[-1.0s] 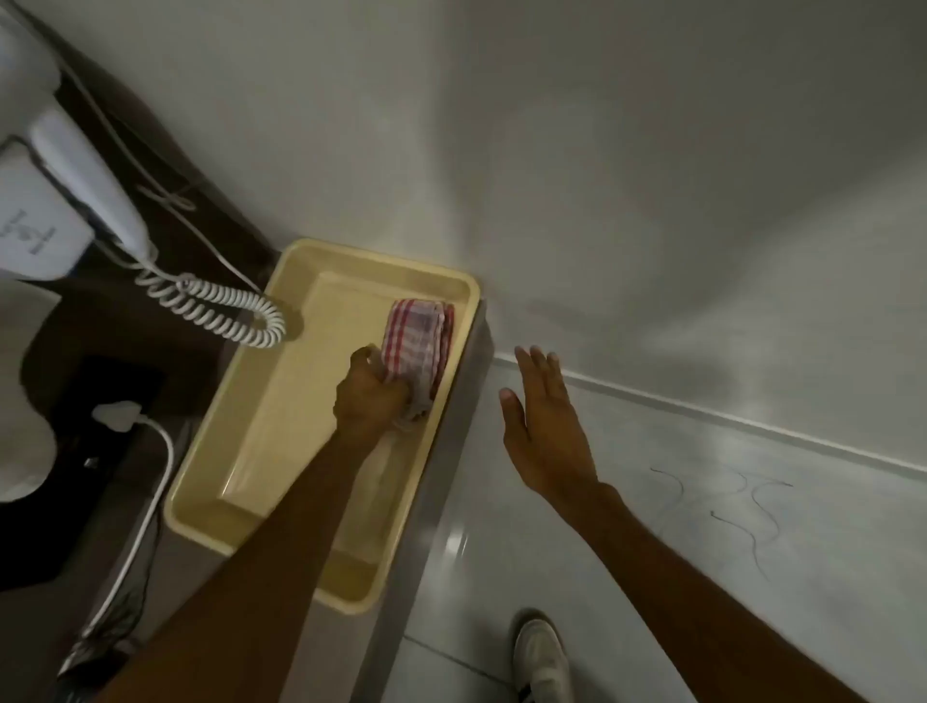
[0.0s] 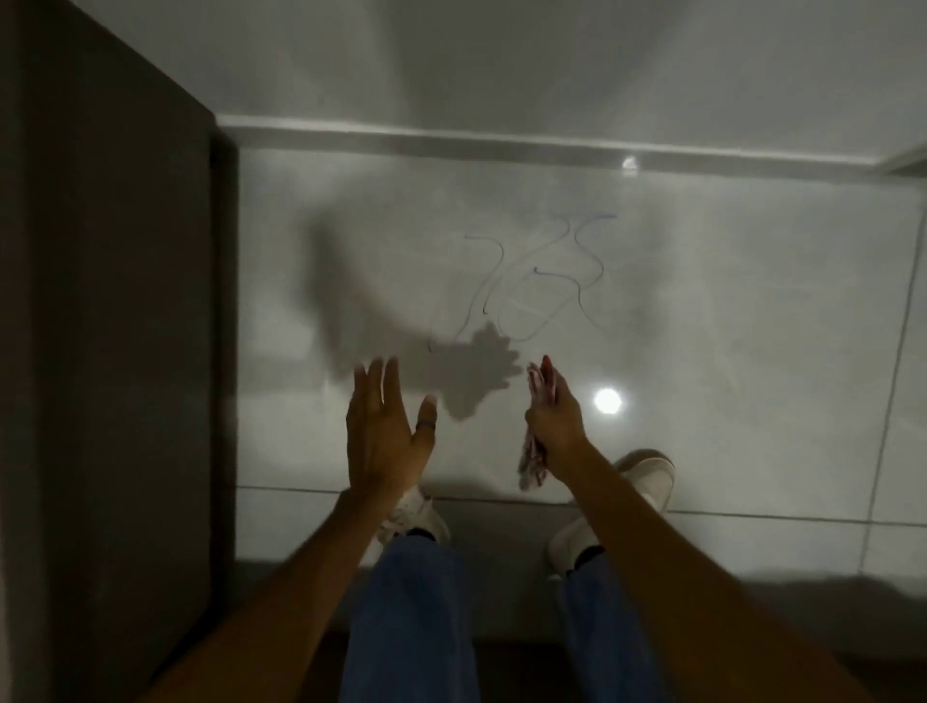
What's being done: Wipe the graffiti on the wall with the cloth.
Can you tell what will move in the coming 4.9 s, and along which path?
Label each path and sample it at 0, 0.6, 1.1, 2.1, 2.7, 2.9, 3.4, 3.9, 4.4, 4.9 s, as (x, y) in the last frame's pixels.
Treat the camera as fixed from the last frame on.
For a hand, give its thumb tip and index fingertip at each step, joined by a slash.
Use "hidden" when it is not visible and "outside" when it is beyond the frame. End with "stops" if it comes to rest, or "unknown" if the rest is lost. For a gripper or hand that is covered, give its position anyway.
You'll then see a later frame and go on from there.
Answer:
red and white checkered cloth: (537, 420) (562, 382) (592, 307) (522, 389) (583, 236) (577, 229) (505, 357) (525, 212) (474, 299) (455, 352)
left hand: (428, 397)/(387, 358) (404, 277)/(377, 245) stops
right hand: (531, 415)/(544, 366) (536, 408)/(516, 375) (565, 323)/(544, 295) (501, 413)/(478, 390) (552, 222)/(561, 186) (544, 217)/(559, 181) (486, 382)/(459, 360) (488, 206)/(491, 172) (440, 309)/(437, 272) (429, 373)/(408, 349)

